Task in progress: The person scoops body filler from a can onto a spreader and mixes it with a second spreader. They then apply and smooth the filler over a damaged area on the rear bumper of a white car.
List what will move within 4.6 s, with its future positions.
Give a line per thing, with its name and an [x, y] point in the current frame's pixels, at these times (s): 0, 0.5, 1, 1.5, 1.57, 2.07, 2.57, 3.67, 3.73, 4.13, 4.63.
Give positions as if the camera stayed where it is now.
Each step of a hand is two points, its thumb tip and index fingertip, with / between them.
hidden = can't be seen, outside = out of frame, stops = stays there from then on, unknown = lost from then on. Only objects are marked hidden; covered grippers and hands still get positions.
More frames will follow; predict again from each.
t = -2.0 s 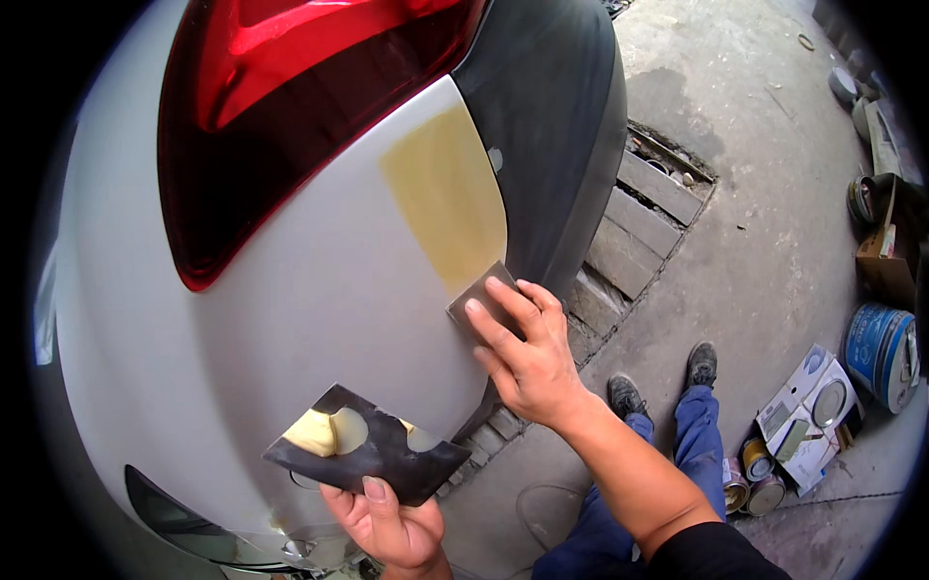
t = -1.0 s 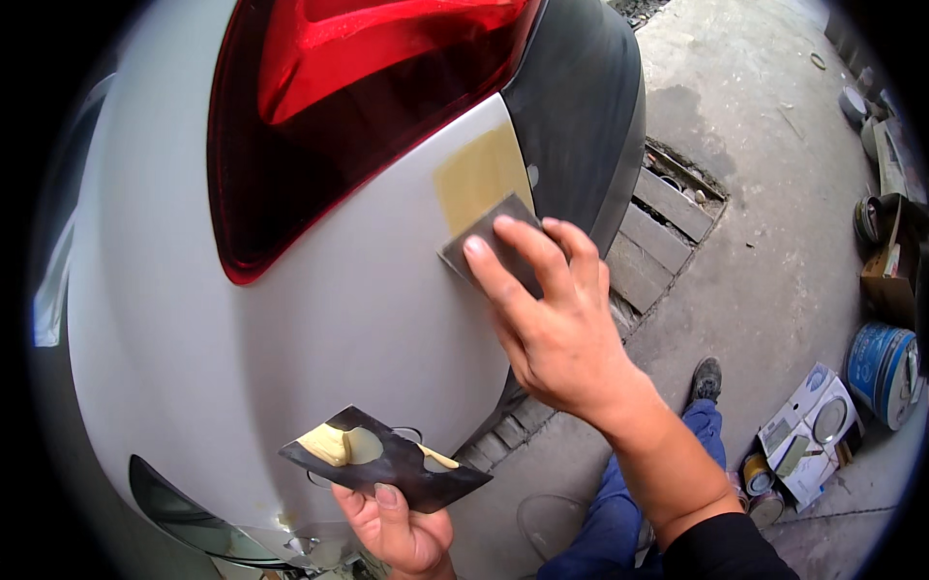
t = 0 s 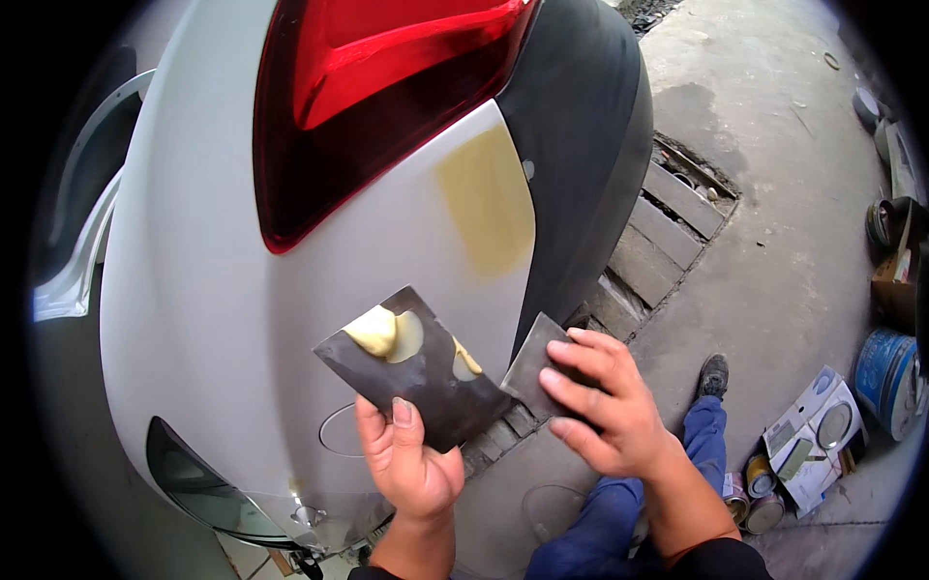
large dark metal spreader with yellow filler: [412, 370] [373, 385] [367, 393] [373, 385] [373, 384] [379, 387] [385, 389] [393, 405] [393, 405] [402, 397] [402, 391]
small gray metal spreader: [549, 371] [518, 340] [492, 187] [491, 176] [488, 175] [493, 189] [508, 220] [514, 275] [513, 279] [512, 305] [512, 342]
left hand: [399, 408]/[378, 357] [381, 429]/[352, 380] [365, 435]/[328, 391] [364, 425]/[331, 380] [367, 424]/[335, 379] unknown
right hand: [558, 422]/[545, 381] [534, 392]/[521, 349] [506, 244]/[486, 185] [507, 243]/[488, 182] [504, 239]/[485, 180] [508, 247]/[490, 190] [517, 272]/[504, 222] [511, 318]/[509, 270] [510, 322]/[509, 276] [504, 346]/[506, 302] [535, 387]/[518, 338]

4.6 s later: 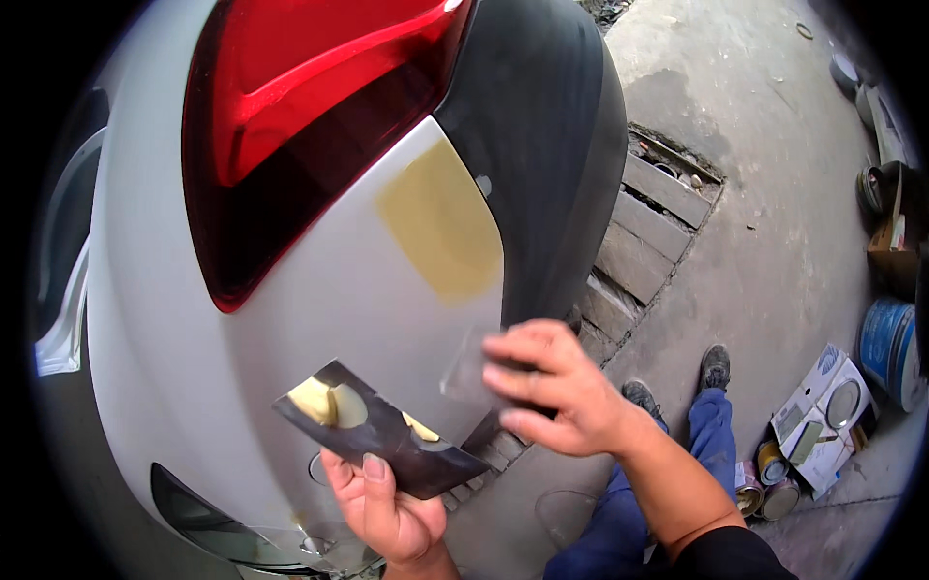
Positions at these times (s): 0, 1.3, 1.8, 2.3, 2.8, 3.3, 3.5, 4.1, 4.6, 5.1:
large dark metal spreader with yellow filler: [376, 431] [397, 431] [402, 427] [262, 425] [161, 367] [162, 368] [163, 369] [163, 372] [167, 370] [351, 337]
small gray metal spreader: [486, 371] [488, 350] [545, 394] [554, 383] [509, 342] [489, 335] [500, 326] [486, 326] [504, 323] [533, 352]
left hand: [378, 461]/[345, 411] [391, 460]/[362, 412] [406, 462]/[373, 414] [266, 462]/[226, 415] [156, 392]/[136, 347] [160, 398]/[132, 337] [160, 399]/[134, 341] [156, 400]/[129, 332] [162, 400]/[143, 349] [330, 378]/[312, 311]
right hand: [516, 414]/[491, 368] [487, 393]/[484, 344] [548, 446]/[538, 403] [555, 378]/[535, 336] [505, 303]/[502, 295] [480, 312]/[499, 295] [490, 300]/[504, 289] [475, 307]/[495, 286] [493, 340]/[497, 299] [541, 420]/[522, 360]

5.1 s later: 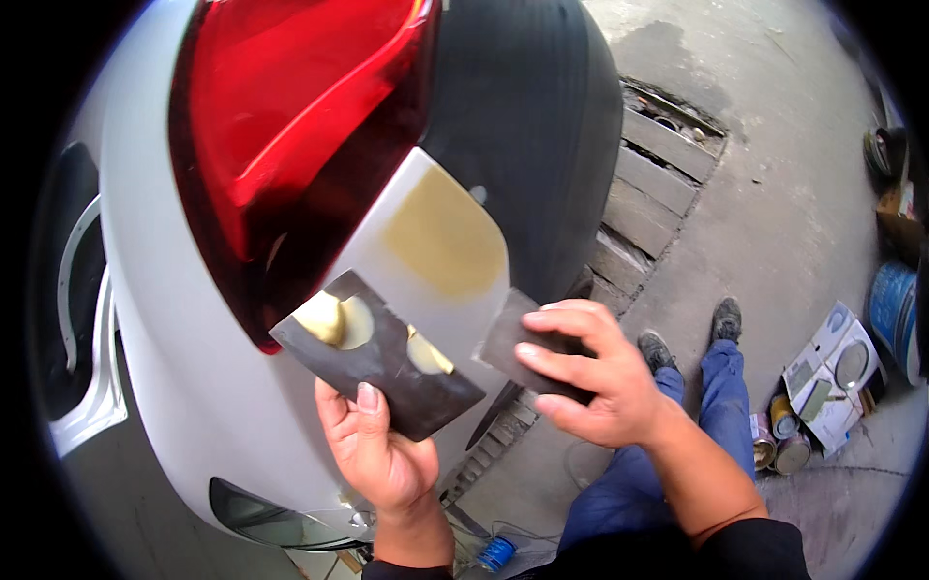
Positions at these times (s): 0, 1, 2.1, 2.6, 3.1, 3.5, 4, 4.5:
large dark metal spreader with yellow filler: [377, 355] [182, 296] [176, 312] [173, 317] [170, 327] [165, 328] [329, 272] [334, 260]
small gray metal spreader: [534, 348] [443, 233] [451, 238] [469, 254] [482, 264] [489, 271] [514, 312] [473, 322]
left hand: [366, 393]/[340, 338] [173, 357]/[130, 314] [162, 366]/[130, 311] [157, 369]/[127, 314] [150, 370]/[119, 319] [147, 373]/[115, 322] [291, 318]/[272, 251] [326, 321]/[310, 244]
right hand: [545, 403]/[524, 358] [467, 300]/[445, 239] [472, 300]/[453, 239] [481, 308]/[470, 255] [492, 312]/[482, 264] [497, 318]/[487, 271] [515, 387]/[504, 315] [497, 383]/[469, 338]

